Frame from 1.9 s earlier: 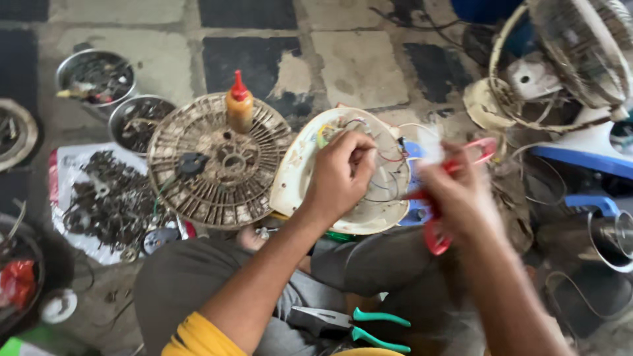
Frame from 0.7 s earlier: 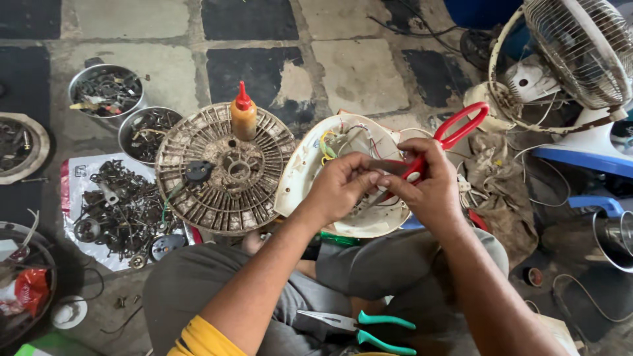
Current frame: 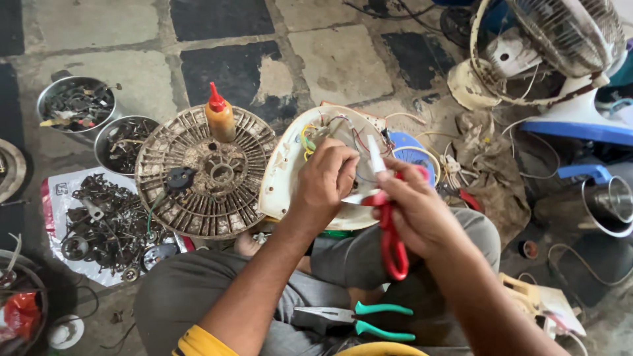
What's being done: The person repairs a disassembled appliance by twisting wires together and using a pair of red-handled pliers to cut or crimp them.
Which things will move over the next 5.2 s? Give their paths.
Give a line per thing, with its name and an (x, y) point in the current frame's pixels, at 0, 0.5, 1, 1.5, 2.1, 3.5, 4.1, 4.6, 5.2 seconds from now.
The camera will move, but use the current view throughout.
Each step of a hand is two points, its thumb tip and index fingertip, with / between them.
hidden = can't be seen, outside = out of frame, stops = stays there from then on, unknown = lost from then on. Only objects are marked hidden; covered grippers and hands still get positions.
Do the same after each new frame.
red-handled scissors: (384, 201) (381, 198) (466, 139) (426, 124) (415, 133) (425, 152) (507, 115) (386, 206) (488, 168)
left hand: (356, 162)/(353, 154) (356, 172)/(363, 161) (336, 148)/(344, 135) (341, 153)/(350, 135) (341, 153)/(351, 133) (360, 167)/(363, 166) (355, 168)/(356, 167) (369, 173)/(372, 162) (345, 144)/(347, 139)
right hand: (387, 174)/(380, 160) (380, 159)/(377, 167) (415, 143)/(431, 116) (382, 123)/(384, 112) (381, 140)/(373, 125) (395, 169)/(412, 136) (474, 160)/(482, 117) (390, 170)/(381, 171) (502, 129)/(500, 132)

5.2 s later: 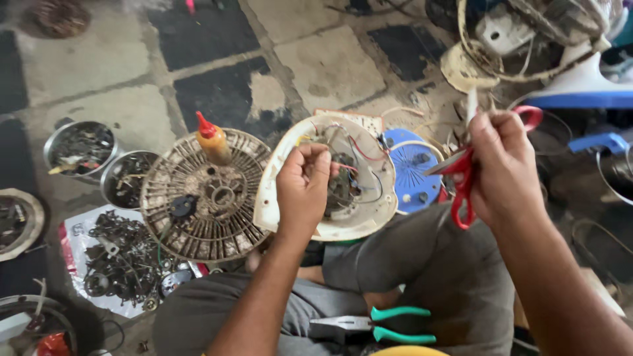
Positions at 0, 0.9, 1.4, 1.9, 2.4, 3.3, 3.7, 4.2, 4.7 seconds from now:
red-handled scissors: (472, 160) (398, 132) (381, 153) (397, 128) (370, 140) (378, 142) (392, 176) (427, 185) (382, 178)
thin red and blue wires: (351, 171) (349, 175) (343, 175) (332, 190) stops
left hand: (327, 154)/(328, 148) (325, 162)/(327, 147) (331, 165)/(329, 146) (323, 180)/(324, 173) (326, 181)/(329, 178) (323, 182)/(325, 178) (328, 178)/(327, 176) (324, 173)/(320, 172) (330, 179)/(329, 179)
right hand: (479, 119)/(479, 122) (361, 146)/(367, 121) (360, 188)/(342, 150) (358, 158)/(367, 134) (342, 188)/(346, 158) (349, 189)/(362, 160) (354, 191)/(378, 168) (373, 201)/(394, 187) (345, 187)/(361, 178)

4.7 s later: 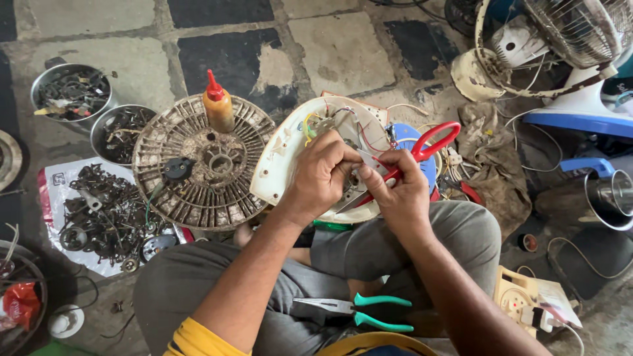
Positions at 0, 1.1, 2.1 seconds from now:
red-handled scissors: (403, 169) (450, 156) (520, 150)
thin red and blue wires: (359, 172) (349, 167) (367, 160)
left hand: (356, 161)/(355, 160) (336, 144)/(339, 139) (348, 143)/(347, 140)
right hand: (364, 172)/(381, 166) (417, 151)/(430, 136) (532, 102)/(518, 115)

